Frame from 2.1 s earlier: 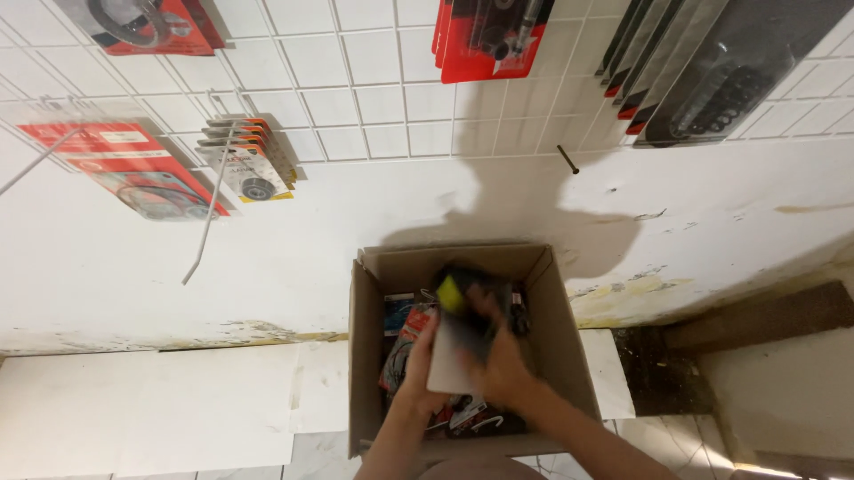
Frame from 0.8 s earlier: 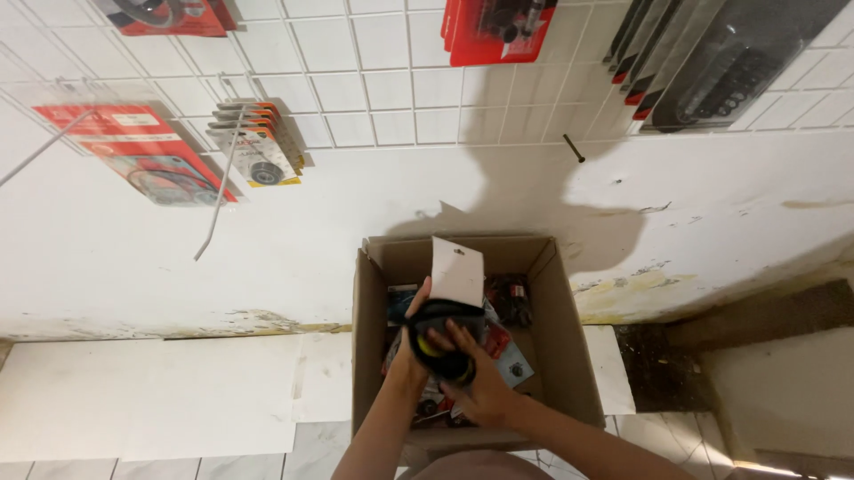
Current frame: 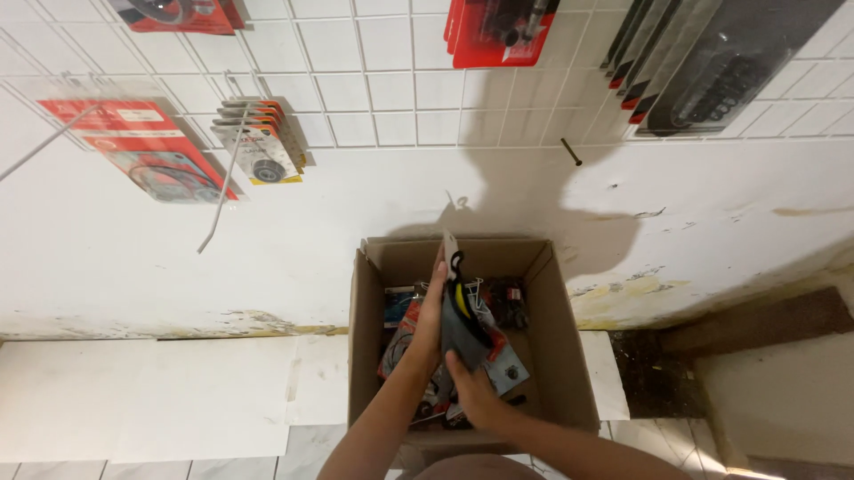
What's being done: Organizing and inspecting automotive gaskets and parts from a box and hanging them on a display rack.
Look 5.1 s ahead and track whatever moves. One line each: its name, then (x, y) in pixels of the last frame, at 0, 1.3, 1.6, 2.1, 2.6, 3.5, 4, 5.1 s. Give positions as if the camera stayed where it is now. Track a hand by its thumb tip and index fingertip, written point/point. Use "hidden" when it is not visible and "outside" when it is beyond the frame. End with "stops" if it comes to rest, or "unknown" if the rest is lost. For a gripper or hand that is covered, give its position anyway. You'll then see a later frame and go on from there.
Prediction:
orange and white oil seal kit package: (450, 293) (469, 281) (451, 273) (476, 284) (466, 285) (460, 284) (468, 279) (454, 282)
gray and yellow cleaning cloth: (464, 324) (520, 315) (542, 281) (479, 278) (457, 299) (468, 298) (461, 291) (462, 275)
left hand: (445, 267)/(450, 244) (452, 314)/(445, 288) (433, 306)/(422, 282) (464, 331)/(453, 298) (454, 336)/(451, 310) (457, 332)/(454, 300) (454, 331)/(459, 317) (447, 313)/(439, 280)
right hand: (453, 353)/(444, 375) (509, 311)/(506, 303) (545, 290)/(540, 281) (466, 306)/(498, 272) (451, 319)/(470, 277) (461, 318)/(475, 290) (455, 314)/(475, 278) (464, 296)/(482, 274)

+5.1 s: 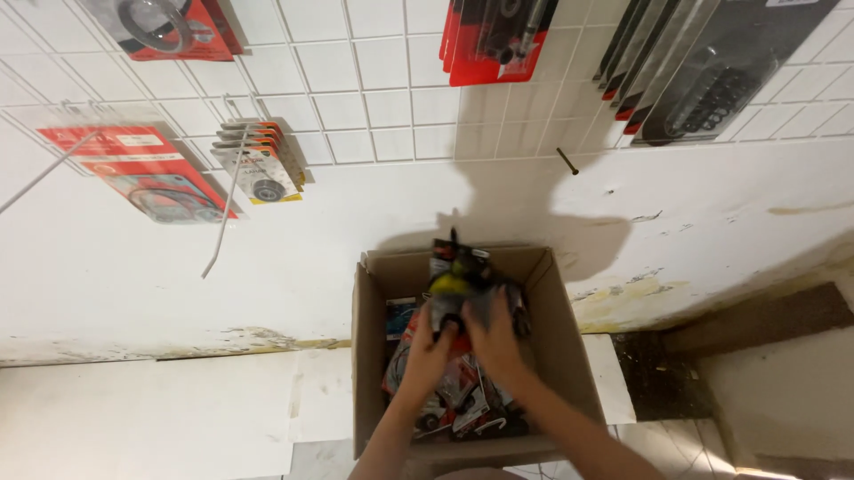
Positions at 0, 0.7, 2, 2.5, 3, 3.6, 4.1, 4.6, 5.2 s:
orange and white oil seal kit package: (456, 296) (446, 296) (452, 303) (459, 305) (463, 307) (479, 317) (448, 311) (462, 340) (477, 316)
gray and yellow cleaning cloth: (464, 288) (480, 305) (534, 295) (492, 320) (515, 310) (489, 296) (529, 294) (478, 324) (468, 319)
left hand: (451, 327)/(442, 294) (436, 324)/(439, 311) (435, 330)/(437, 320) (463, 341)/(466, 322) (471, 327)/(469, 328) (471, 350)/(465, 313) (445, 333)/(425, 310) (451, 334)/(453, 309) (461, 348)/(459, 312)
right hand: (467, 310)/(484, 286) (478, 330)/(492, 301) (535, 303)/(537, 292) (500, 304)/(479, 320) (535, 285)/(529, 288) (477, 321)/(502, 283) (531, 286)/(529, 279) (479, 423)/(454, 325) (475, 336)/(464, 303)

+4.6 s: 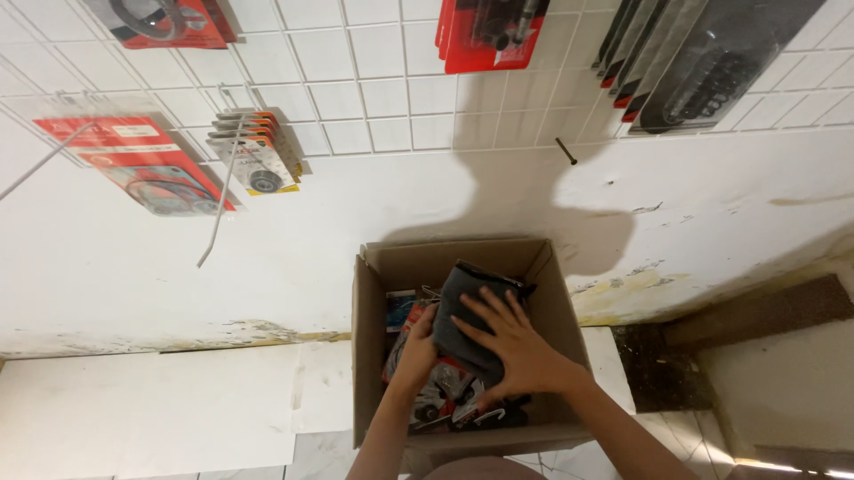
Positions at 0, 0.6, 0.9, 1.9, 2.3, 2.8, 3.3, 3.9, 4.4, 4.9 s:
orange and white oil seal kit package: (460, 333) (476, 309) (477, 312) (464, 298) (469, 314) (466, 309) (470, 306) (462, 315) (445, 297) (457, 297)
gray and yellow cleaning cloth: (476, 317) (467, 312) (460, 305) (500, 300) (491, 290) (467, 297) (441, 350) (485, 278) (454, 332) (474, 324)
left hand: (450, 327)/(452, 302) (459, 341)/(458, 305) (468, 340)/(459, 301) (459, 307)/(456, 285) (446, 310)/(475, 308) (440, 304)/(468, 302) (438, 312)/(463, 308) (428, 306)/(459, 302) (411, 298)/(438, 293) (440, 294)/(456, 267)
right hand: (476, 415)/(452, 318) (474, 329)/(463, 296) (466, 314)/(460, 288) (484, 299)/(490, 296) (485, 285)/(497, 255) (473, 315)/(472, 274) (454, 369)/(424, 351) (484, 289)/(487, 257) (457, 362)/(436, 336) (446, 358)/(462, 319)

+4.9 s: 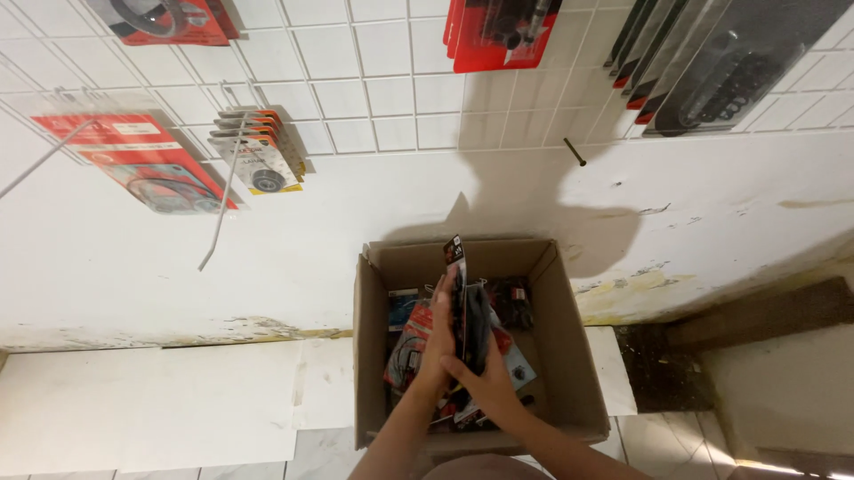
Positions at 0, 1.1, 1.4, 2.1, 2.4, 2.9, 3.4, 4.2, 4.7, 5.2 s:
orange and white oil seal kit package: (460, 299) (445, 289) (443, 288) (466, 298) (476, 308) (485, 319) (475, 313) (480, 314) (480, 309) (469, 309)
gray and yellow cleaning cloth: (476, 325) (494, 317) (517, 308) (486, 333) (478, 319) (496, 289) (467, 319) (481, 301) (490, 283) (473, 307)
left hand: (443, 296)/(460, 268) (427, 291)/(431, 304) (423, 295)/(427, 302) (463, 308)/(455, 306) (472, 335)/(471, 312) (480, 343)/(476, 309) (482, 340)/(471, 311) (470, 338)/(473, 320) (474, 333)/(469, 298) (457, 333)/(456, 300)
right hand: (447, 360)/(464, 320) (491, 346)/(479, 317) (516, 327)/(518, 307) (474, 353)/(476, 330) (465, 338)/(462, 313) (495, 308)/(498, 281) (464, 366)/(443, 324) (478, 320)/(477, 295) (490, 298)/(486, 270) (479, 329)/(468, 298)

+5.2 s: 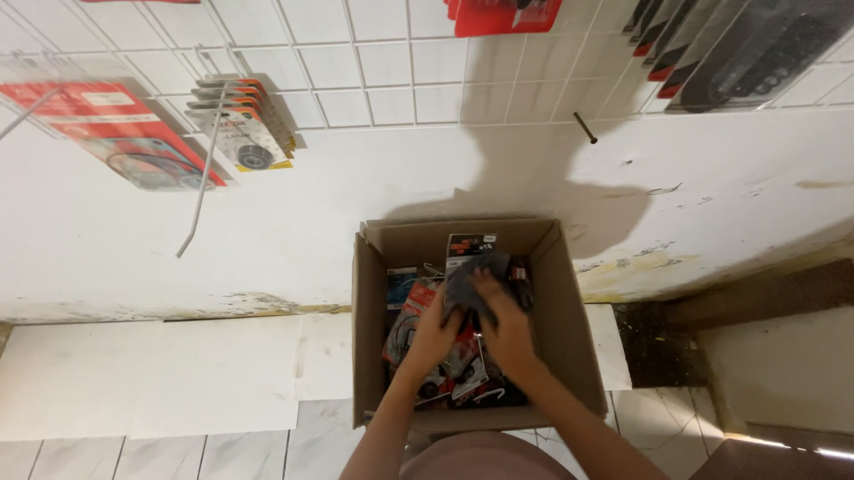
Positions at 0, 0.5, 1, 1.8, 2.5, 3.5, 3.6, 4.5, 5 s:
orange and white oil seal kit package: (470, 287) (469, 288) (475, 284) (469, 282) (461, 278) (455, 299) (462, 305) (462, 313) (456, 300)
gray and yellow cleaning cloth: (474, 285) (486, 270) (463, 287) (482, 276) (509, 278) (449, 315) (468, 272) (466, 257) (455, 283)
left hand: (457, 311)/(456, 277) (462, 312)/(456, 280) (461, 321)/(464, 290) (440, 293)/(459, 279) (446, 287)/(438, 267) (419, 289)/(462, 289) (433, 295)/(464, 289) (430, 291)/(465, 295) (427, 284)/(467, 299)
right hand: (479, 308)/(468, 277) (496, 291)/(478, 268) (461, 314)/(442, 278) (488, 307)/(464, 282) (504, 289)/(507, 271) (444, 357)/(434, 319) (466, 298)/(465, 270) (459, 283)/(460, 249) (450, 323)/(445, 288)

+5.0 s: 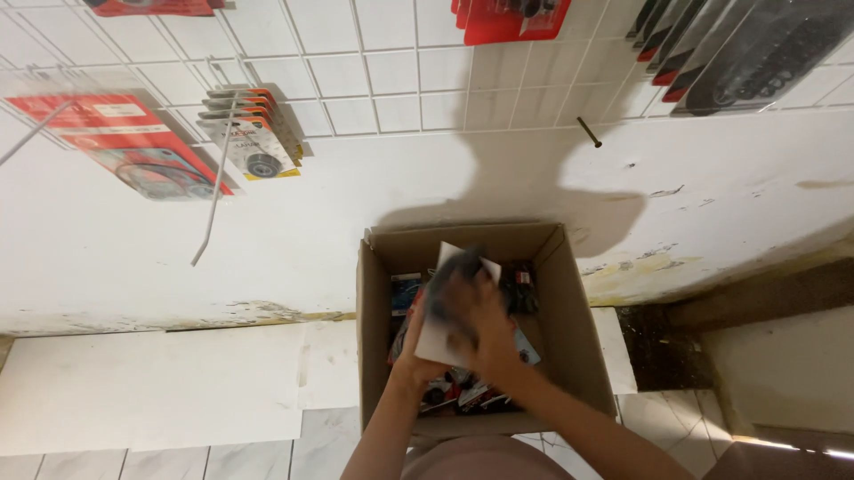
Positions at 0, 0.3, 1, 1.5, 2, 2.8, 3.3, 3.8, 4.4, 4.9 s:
orange and white oil seal kit package: (456, 307) (457, 309) (446, 295) (451, 294) (474, 302) (462, 284) (483, 284) (494, 282) stops
gray and yellow cleaning cloth: (455, 289) (476, 273) (455, 312) (468, 291) (463, 286) (488, 310) (528, 331) (479, 309) (483, 306) (492, 291)
left hand: (427, 291)/(467, 306) (427, 291)/(465, 301) (415, 291)/(445, 276) (425, 290)/(456, 279) (446, 306)/(466, 298) (470, 297)/(464, 264) (458, 297)/(448, 278) (469, 330)/(469, 297) (461, 326)/(456, 285) (474, 318)/(466, 281)
right hand: (451, 328)/(445, 295) (473, 291)/(470, 263) (434, 355)/(446, 296) (465, 295)/(468, 264) (451, 298)/(467, 255) (457, 328)/(460, 312) (507, 313)/(524, 305) (484, 343)/(480, 303) (495, 338)/(476, 305) (509, 312)/(502, 278)

